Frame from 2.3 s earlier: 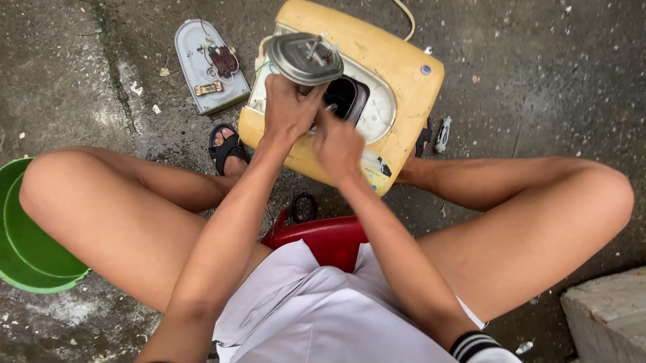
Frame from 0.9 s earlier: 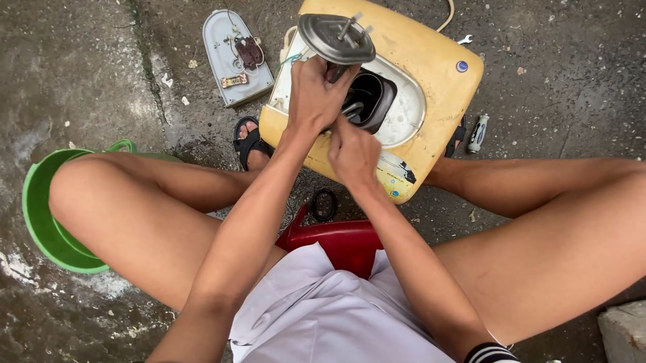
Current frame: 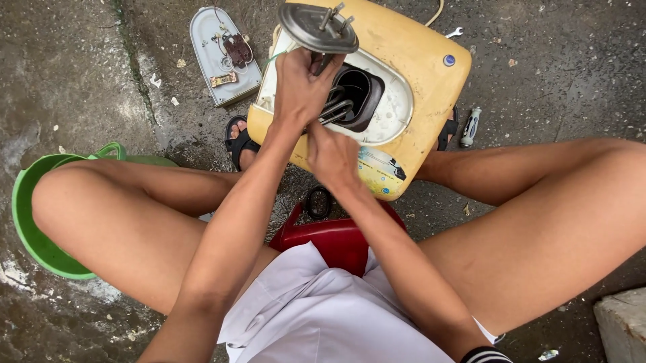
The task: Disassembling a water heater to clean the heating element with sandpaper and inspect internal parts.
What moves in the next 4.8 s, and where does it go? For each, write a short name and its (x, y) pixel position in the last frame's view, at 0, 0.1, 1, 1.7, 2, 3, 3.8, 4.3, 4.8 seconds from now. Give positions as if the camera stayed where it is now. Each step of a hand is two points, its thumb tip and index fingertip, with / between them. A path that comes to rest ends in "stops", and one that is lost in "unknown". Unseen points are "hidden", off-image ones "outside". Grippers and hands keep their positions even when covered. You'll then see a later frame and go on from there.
metal heating element with oval flange: (321, 63) (321, 62) (320, 63) (324, 59) (322, 54) (305, 40) (328, 47) (337, 52) (343, 58)
folded reddish-brown sandpaper: hidden hidden (331, 103) (323, 124) (347, 120) (315, 101) (340, 90) hidden hidden
left hand: (347, 51)/(319, 80) (348, 52)/(324, 78) (349, 52)/(315, 77) (351, 48)/(315, 73) (350, 43)/(311, 67) (328, 27)/(299, 55) (352, 41)/(318, 63) (364, 52)/(347, 71) (368, 55)/(350, 74)
right hand: (326, 135)/(318, 125) (340, 120)/(329, 91) (339, 127)/(327, 101) (329, 140)/(324, 117) (350, 117)/(347, 103) (319, 110)/(319, 89) (345, 103)/(336, 87) (343, 110)/(335, 114) (349, 98)/(345, 105)

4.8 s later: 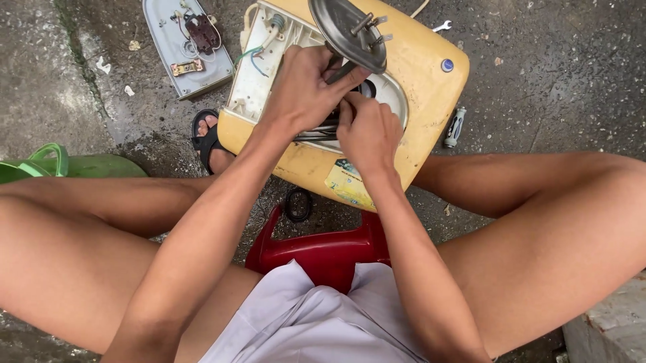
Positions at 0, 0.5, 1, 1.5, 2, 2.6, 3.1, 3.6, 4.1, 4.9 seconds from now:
metal heating element with oval flange: (338, 71) (336, 66) (340, 75) (332, 62) (339, 62) stops
left hand: (368, 70)/(345, 89) (369, 66)/(338, 86) (372, 70)/(328, 92) (365, 56)/(320, 81) (372, 57)/(327, 81) (371, 53)/(330, 80) (375, 54)/(332, 79) (374, 49)/(327, 78) (374, 49)/(333, 77) (372, 51)/(333, 81)
right hand: (341, 112)/(335, 119) (329, 123)/(331, 121) (337, 109)/(336, 120) (347, 105)/(347, 113) (343, 115)/(335, 112) (333, 125)/(325, 127) (327, 136)/(322, 145) (344, 113)/(338, 111) (342, 121)/(339, 124) (345, 116)/(339, 123)

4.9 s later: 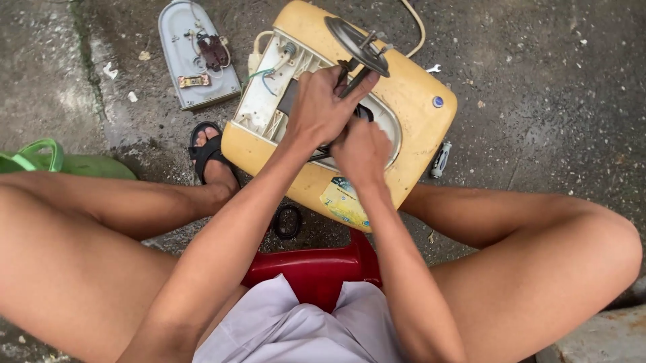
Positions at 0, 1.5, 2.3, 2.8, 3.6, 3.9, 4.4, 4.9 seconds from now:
metal heating element with oval flange: (349, 81) (340, 112) (342, 117) (325, 103) (359, 102) (364, 105) (368, 99) (367, 96)
folded reddish-brown sandpaper: hidden (400, 148) (375, 164) (380, 161) (339, 168) (341, 165) (328, 182) (333, 165)
left hand: (377, 76)/(340, 99) (365, 133)/(363, 99) (362, 125)/(368, 124) (349, 80)/(318, 98) (389, 107)/(346, 117) (392, 105)/(352, 118) (399, 96)/(354, 110) (399, 95)/(353, 108)
right hand: (346, 133)/(340, 139) (381, 136)/(376, 138) (368, 162)/(367, 145) (373, 159)/(374, 142) (330, 160)/(338, 167) (337, 155)/(346, 167) (324, 173)/(324, 174) (332, 159)/(336, 167)

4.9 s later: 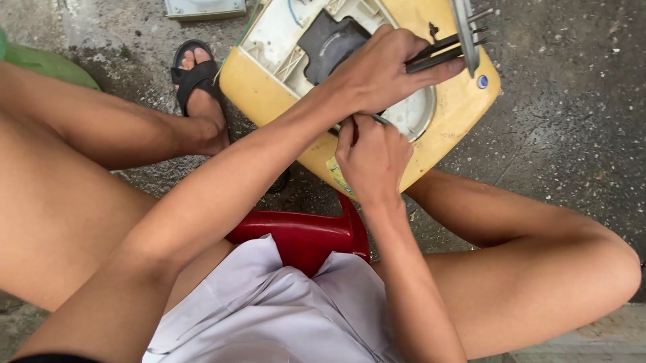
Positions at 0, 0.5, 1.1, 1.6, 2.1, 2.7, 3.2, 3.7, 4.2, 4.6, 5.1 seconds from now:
metal heating element with oval flange: (424, 58) (423, 56) (418, 65) (425, 56) (424, 50) (357, 61) (334, 69) (387, 64) (369, 70) (369, 104) (360, 113)
folded reddish-brown sandpaper: (354, 132) (376, 114) (377, 119) (385, 112) (383, 128) (392, 164) (395, 163) (421, 183) (418, 164) (415, 159) (415, 164)
left hand: (464, 66)/(402, 70) (464, 67)/(401, 73) (460, 70)/(422, 66) (463, 58)/(399, 77) (466, 55)/(399, 70) outside/(352, 21) outside/(332, 16) outside/(353, 27) (311, 15)/(350, 53) (342, 79)/(335, 101) (302, 135)/(298, 113)
right hand: (355, 125)/(356, 134) (365, 113)/(371, 124) (365, 110)/(371, 115) (369, 119)/(363, 98) (363, 125)/(354, 119) (380, 162)/(390, 137) (386, 160)/(396, 133) (411, 172)/(441, 149) (413, 159)/(434, 138) (413, 151)/(429, 133) (408, 158)/(424, 140)

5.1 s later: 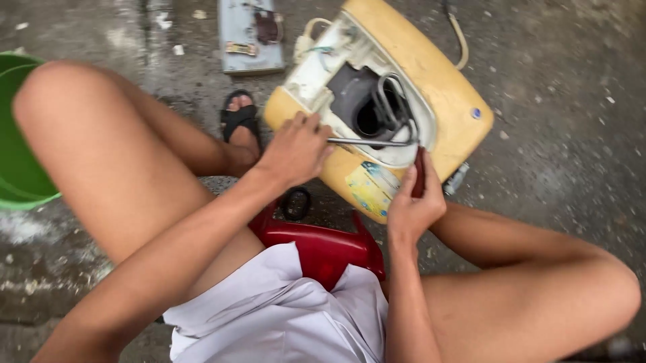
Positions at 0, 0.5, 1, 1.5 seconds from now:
metal heating element with oval flange: (373, 133) (392, 133) (426, 138) (428, 137)
folded reddish-brown sandpaper: (419, 172) (424, 188) (425, 188) (380, 170)
left hand: (326, 150)/(324, 133) (342, 146)/(342, 144) (371, 147)/(375, 143) (383, 141)/(394, 128)
right hand: (413, 167)/(426, 153) (420, 183)/(434, 169) (421, 181)/(434, 168) (379, 163)/(388, 146)

